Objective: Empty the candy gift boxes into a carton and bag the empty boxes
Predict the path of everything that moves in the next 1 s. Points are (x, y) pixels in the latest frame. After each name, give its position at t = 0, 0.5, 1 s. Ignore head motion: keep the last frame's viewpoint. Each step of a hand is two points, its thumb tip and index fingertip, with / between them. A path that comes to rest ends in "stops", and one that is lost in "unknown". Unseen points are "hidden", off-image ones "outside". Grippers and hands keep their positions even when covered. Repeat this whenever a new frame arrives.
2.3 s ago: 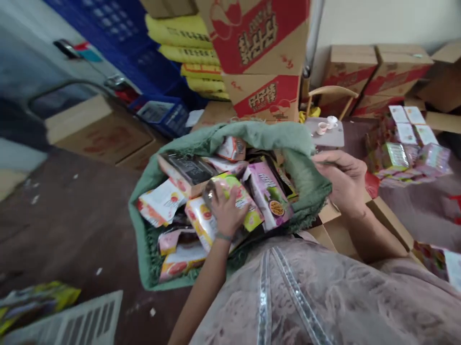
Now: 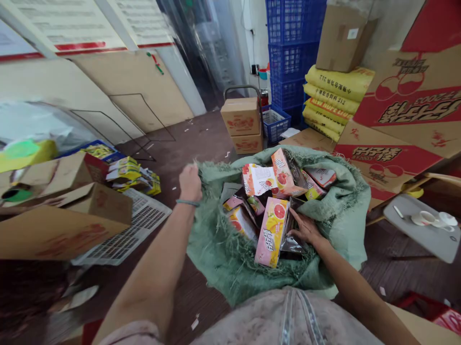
green woven sack: (277, 225) (280, 222) (283, 218)
right hand: (286, 234)/(289, 209) (293, 231)/(295, 206) (304, 226)/(297, 213)

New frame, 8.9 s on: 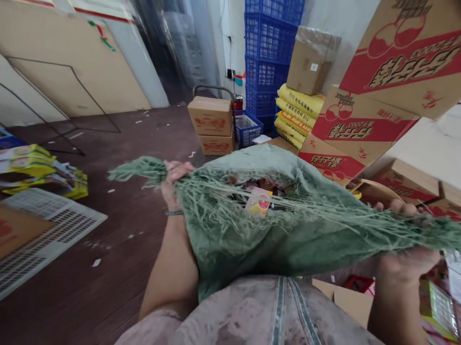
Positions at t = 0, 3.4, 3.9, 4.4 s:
green woven sack: (267, 218) (274, 192) (266, 197) (267, 200)
right hand: (426, 220)/(411, 219) (248, 186)/(255, 198) (260, 210)/(274, 215) (268, 179)/(267, 194)

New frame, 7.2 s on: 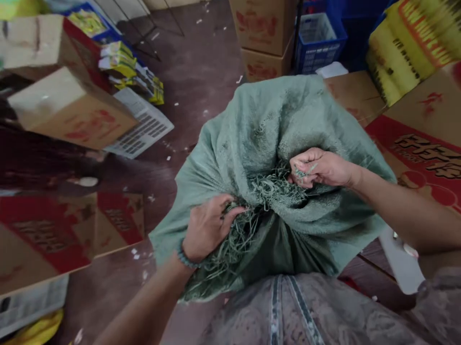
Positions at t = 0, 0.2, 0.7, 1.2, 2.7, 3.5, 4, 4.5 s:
green woven sack: (272, 187) (279, 185) (271, 241) (303, 212) (307, 246) (300, 223) (346, 290) (306, 210)
left hand: (247, 211)/(234, 206) (239, 223)/(233, 220) (241, 239)/(222, 231) (244, 233)/(239, 225) outside (217, 241)/(216, 253) (260, 310)/(265, 328) (272, 243)/(280, 253)

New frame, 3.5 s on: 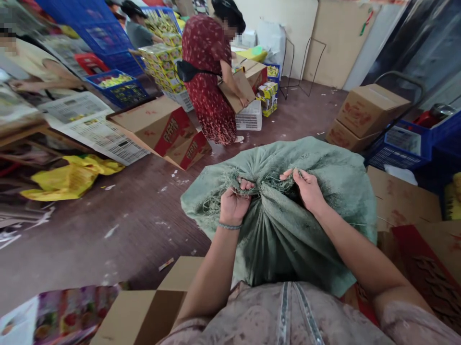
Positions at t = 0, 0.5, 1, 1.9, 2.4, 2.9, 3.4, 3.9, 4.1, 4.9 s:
green woven sack: (285, 211) (289, 197) (294, 203) (275, 210) (266, 211) (261, 212) (273, 202) (285, 208) (285, 213) (271, 228)
left hand: (239, 183)/(238, 183) (262, 177)/(248, 197) (263, 203)/(260, 216) (267, 209)/(262, 205) unknown
right hand: (290, 169)/(283, 177) (321, 183)/(338, 205) (324, 196)/(330, 214) (332, 175)/(330, 165) (287, 214)/(281, 218) (280, 172)/(290, 184) (298, 197)/(312, 210) (317, 214)/(328, 228) (325, 225)/(334, 240) (296, 229)/(311, 236)

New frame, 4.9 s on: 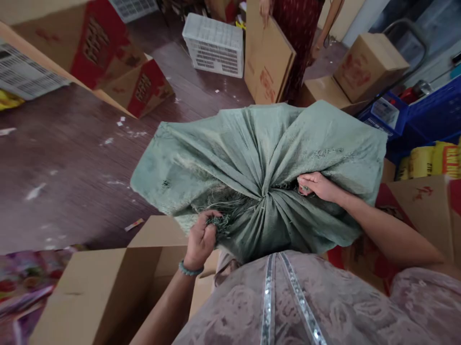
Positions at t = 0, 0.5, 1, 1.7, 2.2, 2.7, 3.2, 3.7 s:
green woven sack: (263, 180) (258, 181) (246, 160) (246, 159) (244, 153) (245, 156) (229, 165) (254, 157)
left hand: (211, 224)/(217, 218) (220, 168)/(239, 149) (252, 140)/(246, 122) (251, 124)/(246, 142) (237, 148)/(241, 144) (235, 146)/(245, 141) (216, 146)/(222, 147) (240, 144)/(227, 162)
right hand: (295, 179)/(305, 188) (245, 198)/(262, 185) unknown

